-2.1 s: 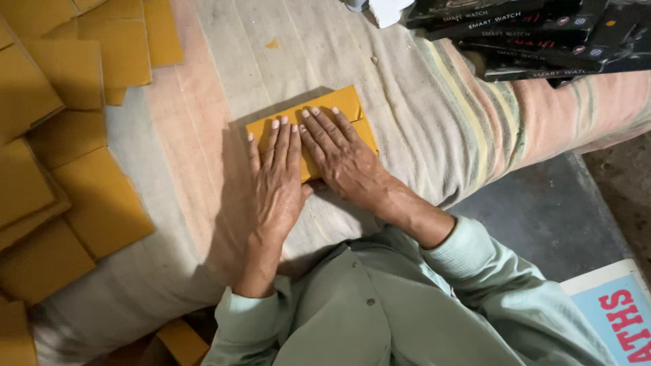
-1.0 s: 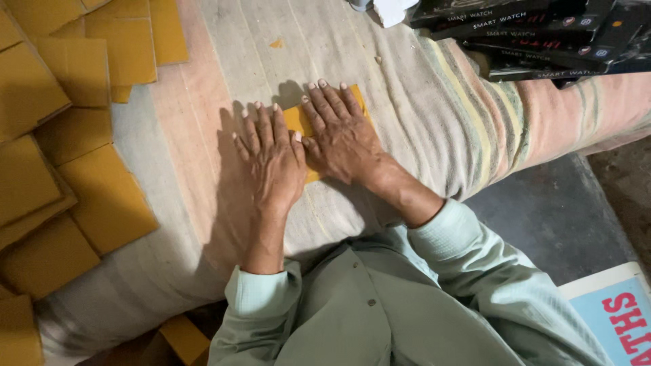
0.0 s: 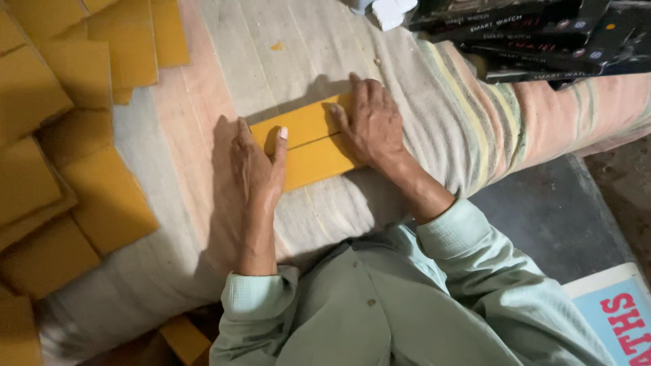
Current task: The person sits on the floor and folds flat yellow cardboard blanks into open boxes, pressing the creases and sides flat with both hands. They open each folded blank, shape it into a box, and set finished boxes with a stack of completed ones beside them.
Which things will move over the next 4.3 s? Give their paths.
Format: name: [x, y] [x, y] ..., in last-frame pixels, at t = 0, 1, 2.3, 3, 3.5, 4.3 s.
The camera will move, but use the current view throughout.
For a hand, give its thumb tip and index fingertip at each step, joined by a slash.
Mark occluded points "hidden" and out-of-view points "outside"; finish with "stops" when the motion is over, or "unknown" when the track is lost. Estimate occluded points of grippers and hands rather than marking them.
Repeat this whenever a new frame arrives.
yellow cardboard box: [310, 142] [322, 124] [309, 150] [320, 148] [313, 148] [313, 149]
left hand: [288, 123]/[238, 109] [275, 151]/[265, 112] [254, 184]/[247, 154] [310, 109]/[297, 112] [340, 96]/[327, 102] [337, 132]/[320, 99]
right hand: [324, 100]/[347, 61] [372, 133]/[361, 89] [315, 112]/[331, 71] [339, 122]/[346, 81] [342, 130]/[345, 89] [341, 131]/[356, 85]

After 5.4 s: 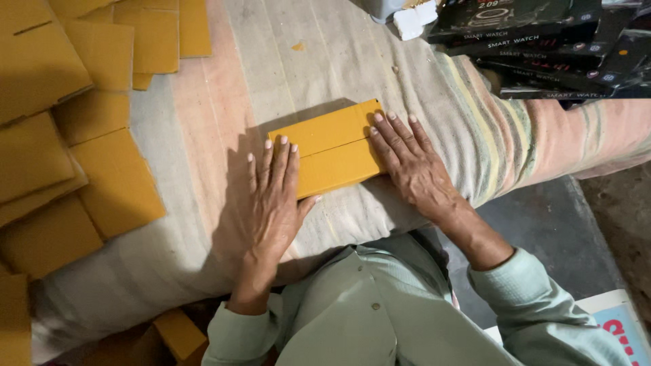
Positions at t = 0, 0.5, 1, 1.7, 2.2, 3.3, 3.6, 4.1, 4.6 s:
left hand: [320, 197]/[293, 143] [325, 194]/[304, 145] [315, 133]/[304, 113] [310, 107]/[299, 119] [312, 110]/[297, 121] [314, 143]/[286, 118] [305, 142]/[286, 117] [311, 141]/[285, 128] [303, 136]/[284, 124]
right hand: [378, 168]/[371, 126] [369, 176]/[360, 132] [329, 128]/[334, 97] [320, 96]/[336, 98] [320, 100]/[340, 103] [334, 132]/[353, 92] [346, 126]/[355, 91] [336, 133]/[354, 99] [343, 123]/[352, 96]

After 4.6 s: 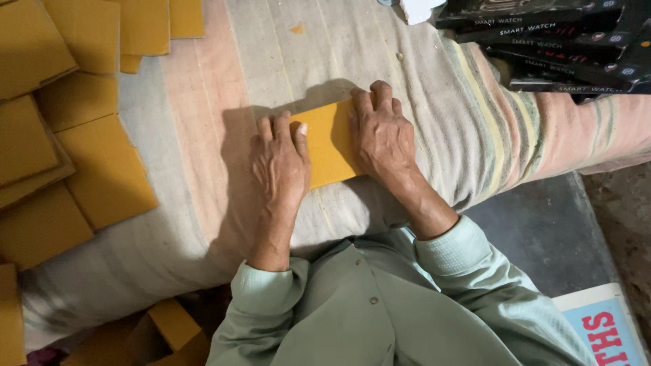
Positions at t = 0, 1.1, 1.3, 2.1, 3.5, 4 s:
yellow cardboard box: [328, 143] [327, 143] [326, 144] [330, 140] [93, 319] hidden
left hand: [304, 126]/[285, 114] [314, 133]/[283, 117] [295, 127]/[283, 112] [290, 130]/[281, 112] [291, 142]/[286, 135] [200, 98]/[191, 78]
right hand: [346, 115]/[356, 86] [340, 124]/[359, 91] [346, 115]/[357, 88] [357, 123]/[385, 87] [183, 292]/[160, 236] [329, 138]/[323, 116]

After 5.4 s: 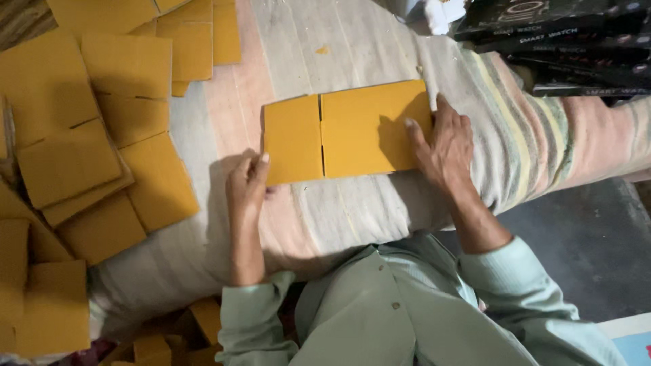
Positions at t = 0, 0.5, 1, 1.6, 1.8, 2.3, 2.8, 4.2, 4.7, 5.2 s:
yellow cardboard box blank: [346, 132] [341, 120] [319, 130] [332, 124] [334, 128] [331, 131] [337, 134] [330, 139] [323, 141] [338, 138]
left hand: [267, 151]/[270, 158] [258, 138]/[256, 119] [258, 190]/[244, 123] [300, 178]/[250, 107] [302, 183]/[256, 123] [299, 186]/[255, 121] [292, 148]/[284, 125] [304, 121]/[296, 100] [306, 116]/[296, 111] [318, 109]/[313, 105]
right hand: [408, 122]/[438, 92] [424, 97]/[412, 84] [461, 120]/[427, 57] [433, 104]/[429, 58] [387, 150]/[393, 116] [383, 153]/[373, 141] [386, 124]/[391, 78] [318, 115]/[326, 70] [327, 126]/[343, 80] [330, 113]/[340, 103]

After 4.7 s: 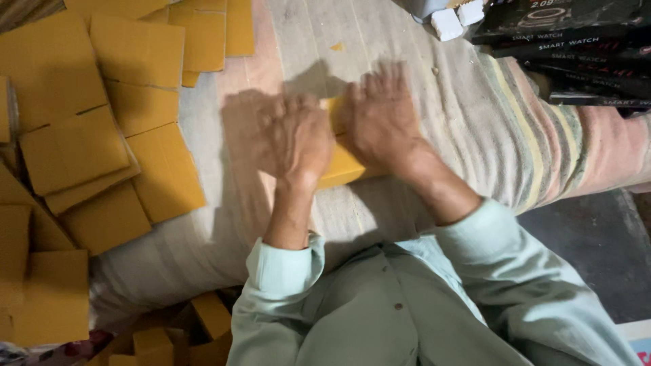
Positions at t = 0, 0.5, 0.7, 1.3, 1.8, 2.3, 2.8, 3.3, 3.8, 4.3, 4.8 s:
yellow cardboard box blank: [341, 137] [350, 136] [350, 140] [349, 137] [344, 136] [345, 134] [346, 133] [350, 132] [350, 137] [354, 132] [353, 132]
left hand: [318, 111]/[307, 106] [330, 105]/[325, 101] [315, 118]/[307, 106] [305, 122]/[297, 108] [337, 191]/[303, 134] [326, 193]/[305, 139] [339, 188]/[316, 135] [301, 124]/[276, 111] [299, 148]/[298, 128] [283, 125]/[291, 105] [281, 133]/[285, 104]
right hand: [338, 123]/[357, 76] [343, 109]/[353, 100] [372, 89]/[389, 81] [381, 92]/[395, 71] [370, 178]/[391, 101] [405, 153]/[391, 113] [384, 166]/[372, 130] [390, 101]/[424, 57] [398, 125]/[392, 102] [420, 115]/[444, 63] [287, 148]/[290, 106]

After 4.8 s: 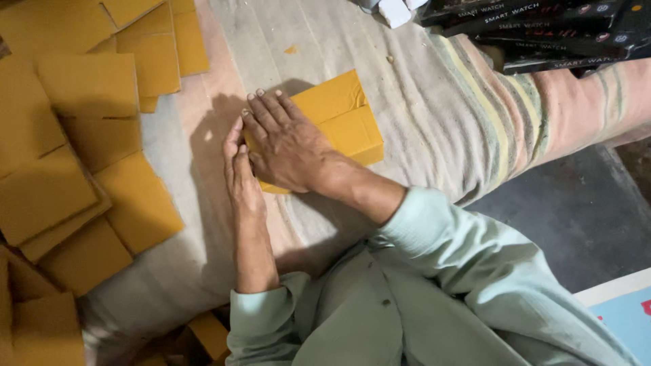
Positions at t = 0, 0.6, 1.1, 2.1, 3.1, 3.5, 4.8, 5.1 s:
left hand: [241, 142]/[243, 113] [239, 145]/[242, 120] [245, 148]/[249, 121] [299, 112]/[295, 108] [295, 112]/[281, 120] [287, 112]/[279, 115] [286, 133]/[268, 111] [281, 133]/[267, 109]
right hand: [250, 157]/[247, 113] [256, 145]/[264, 124] [301, 112]/[312, 94] [312, 104]/[324, 97] [313, 100]/[333, 95] [320, 89]/[334, 88] [310, 116]/[335, 96] [315, 98]/[326, 85]

